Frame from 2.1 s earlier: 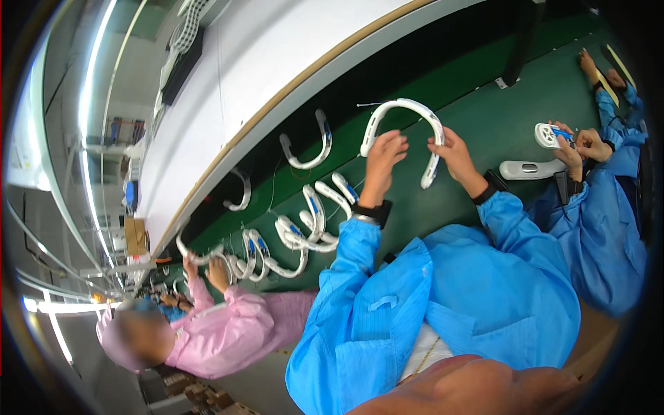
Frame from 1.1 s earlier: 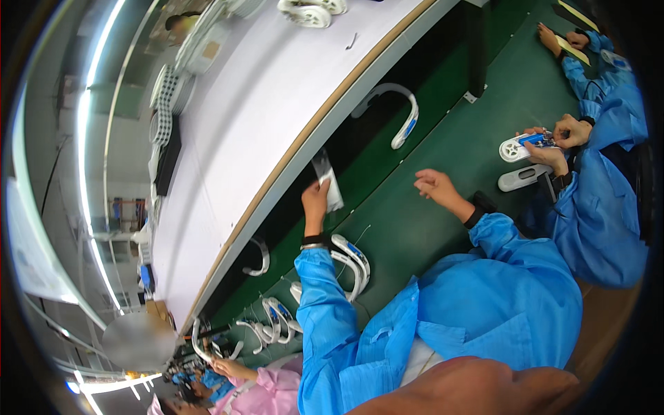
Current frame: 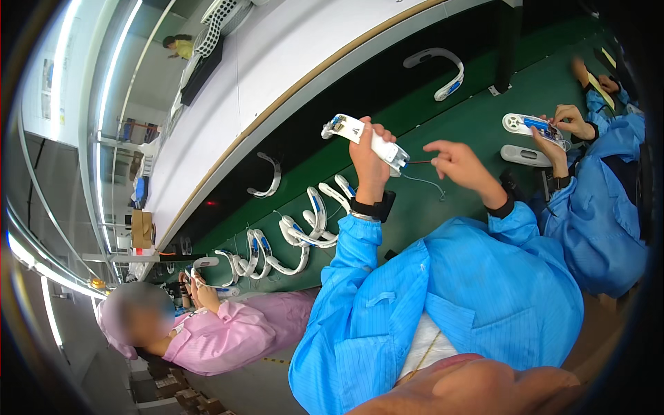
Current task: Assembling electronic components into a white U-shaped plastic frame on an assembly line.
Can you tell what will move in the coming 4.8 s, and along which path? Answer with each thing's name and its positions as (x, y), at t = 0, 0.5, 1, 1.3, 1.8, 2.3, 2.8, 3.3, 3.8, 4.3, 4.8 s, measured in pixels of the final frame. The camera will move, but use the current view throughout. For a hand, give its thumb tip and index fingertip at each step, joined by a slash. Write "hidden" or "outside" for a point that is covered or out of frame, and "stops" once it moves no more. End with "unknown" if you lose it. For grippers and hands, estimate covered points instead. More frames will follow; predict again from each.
white U-shaped neck fan frame: (376, 143) (406, 148) (407, 158) (404, 154) (398, 155) (398, 164) (402, 166) (400, 165) (400, 167) (402, 167) (407, 166)
left hand: (366, 124)/(370, 120) (426, 156)/(425, 152) (427, 167)/(425, 162) (430, 157)/(423, 148) (416, 156)/(407, 146) (381, 138)/(385, 138) (388, 142)/(393, 140) (392, 145)/(396, 142) (390, 148)/(392, 144) (393, 149)/(394, 146) (399, 151)/(401, 148)
right hand: (433, 164)/(427, 157) (454, 135)/(438, 131) (456, 130)/(449, 127) (440, 158)/(437, 156) (439, 180)/(435, 179) (446, 170)/(450, 180) (434, 184)/(441, 193) (431, 180)/(437, 191) (437, 168)/(433, 172) (434, 170)/(436, 166) (433, 172)/(431, 166)

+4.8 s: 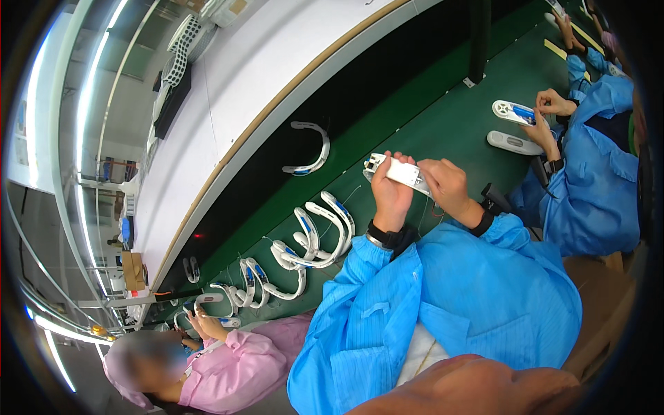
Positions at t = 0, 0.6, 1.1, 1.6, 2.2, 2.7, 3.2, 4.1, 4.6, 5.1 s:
left hand: (387, 158)/(389, 154) (380, 158)/(383, 155) (370, 159)/(376, 155) (379, 160)/(383, 153) (401, 166)/(388, 151) (392, 162)/(386, 152) (403, 166)/(390, 151) (393, 162)/(387, 150) (391, 162)/(385, 151) (411, 174)/(396, 155)

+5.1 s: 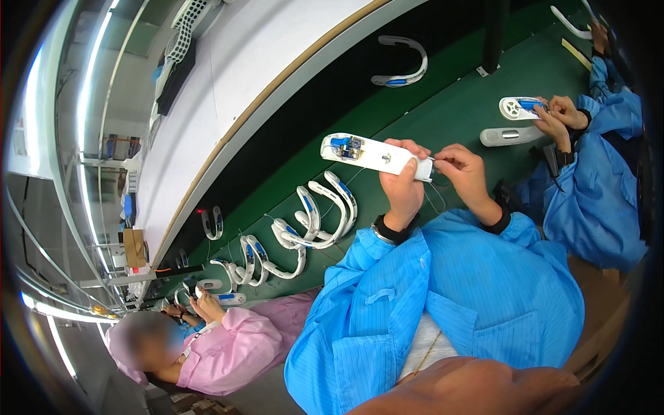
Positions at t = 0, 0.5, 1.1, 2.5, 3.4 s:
white U-shaped neck fan frame: (394, 160) (402, 180) (411, 173) (415, 178) (397, 169)
left hand: (416, 162)/(401, 142) (438, 183)/(434, 169) (448, 186)/(454, 179) (450, 195)/(454, 184) (428, 173)/(420, 159)
right hand: (439, 163)/(437, 157) (437, 163)/(430, 148) (438, 164)/(426, 151) (433, 170)/(419, 154) (424, 167)/(412, 156)

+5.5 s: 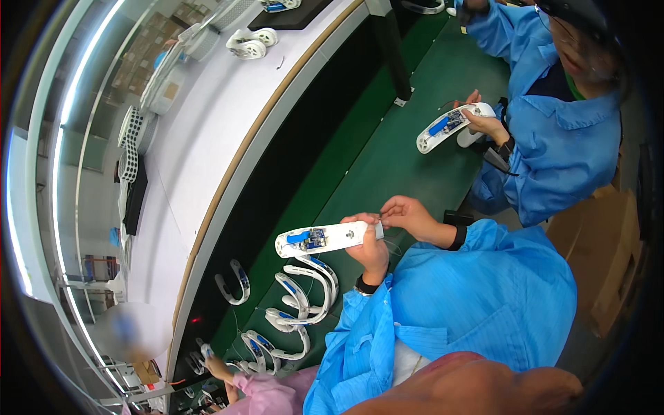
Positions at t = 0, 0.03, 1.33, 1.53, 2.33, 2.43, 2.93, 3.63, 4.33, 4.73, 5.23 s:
white U-shaped neck fan frame: (351, 234) (350, 235) (354, 235) (357, 236) (359, 232) (359, 234) (352, 188) (366, 193) (347, 199) (352, 199) (358, 199)
left hand: (372, 227)/(356, 217) (370, 227)/(354, 218) (383, 220)/(370, 215) (384, 222)/(370, 218) (388, 218)/(373, 213) (388, 220)/(373, 215) (381, 195)/(367, 188) (393, 214)/(362, 187) (349, 191)/(342, 176) (371, 190)/(350, 176) (383, 194)/(372, 185)
right hand: (385, 221)/(383, 215) (385, 222)/(383, 215) (385, 213)/(378, 207) (387, 216)/(380, 210) (391, 214)/(385, 207) (391, 216)/(385, 209) (420, 191)/(410, 152) (431, 191)/(420, 154) (394, 207)/(389, 205) (391, 206)/(389, 209) (397, 205)/(398, 205)

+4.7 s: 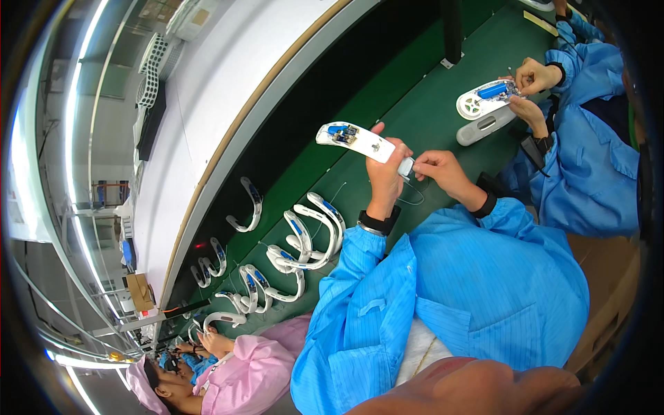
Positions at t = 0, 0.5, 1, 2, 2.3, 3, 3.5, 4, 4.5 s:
white U-shaped neck fan frame: (380, 149) (386, 150) (399, 149) (384, 153) (364, 151) (361, 161) (378, 156) stops
left hand: (401, 144)/(382, 124) (413, 151)/(403, 139) (423, 150)/(424, 148) (357, 133)/(372, 132) (328, 141)/(344, 136) (321, 147)/(338, 145) (340, 137)/(360, 132) stops
right hand: (417, 167)/(414, 168) (424, 167)/(424, 167) (409, 142)/(395, 116) (423, 132)/(414, 135) (419, 155)/(413, 159) (442, 154)/(430, 150) (424, 187)/(430, 201) (416, 193)/(423, 206) (417, 192)/(423, 204)

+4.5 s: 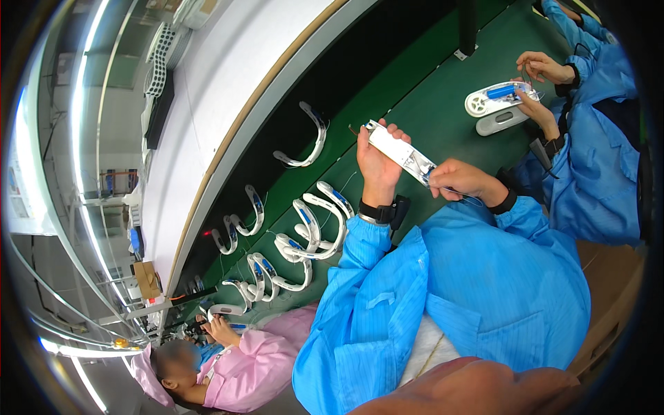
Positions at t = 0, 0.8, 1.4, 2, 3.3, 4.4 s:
white U-shaped neck fan frame: (396, 149) (395, 151) (389, 152) (381, 160) (382, 155) (398, 85)
white U-shaped neck fan frame: (309, 161) (309, 161) (309, 161) (309, 161) (309, 161) (270, 189)
left hand: (363, 125)/(384, 123) (363, 129)/(384, 125) (353, 141)/(384, 130) (345, 159)/(379, 141) (409, 161)/(405, 148) (305, 168)/(293, 166)
right hand: (433, 183)/(439, 195) (431, 180)/(437, 194) (419, 179)/(421, 191) (417, 194)/(418, 196) (382, 162)/(375, 148) (390, 80)/(393, 76)

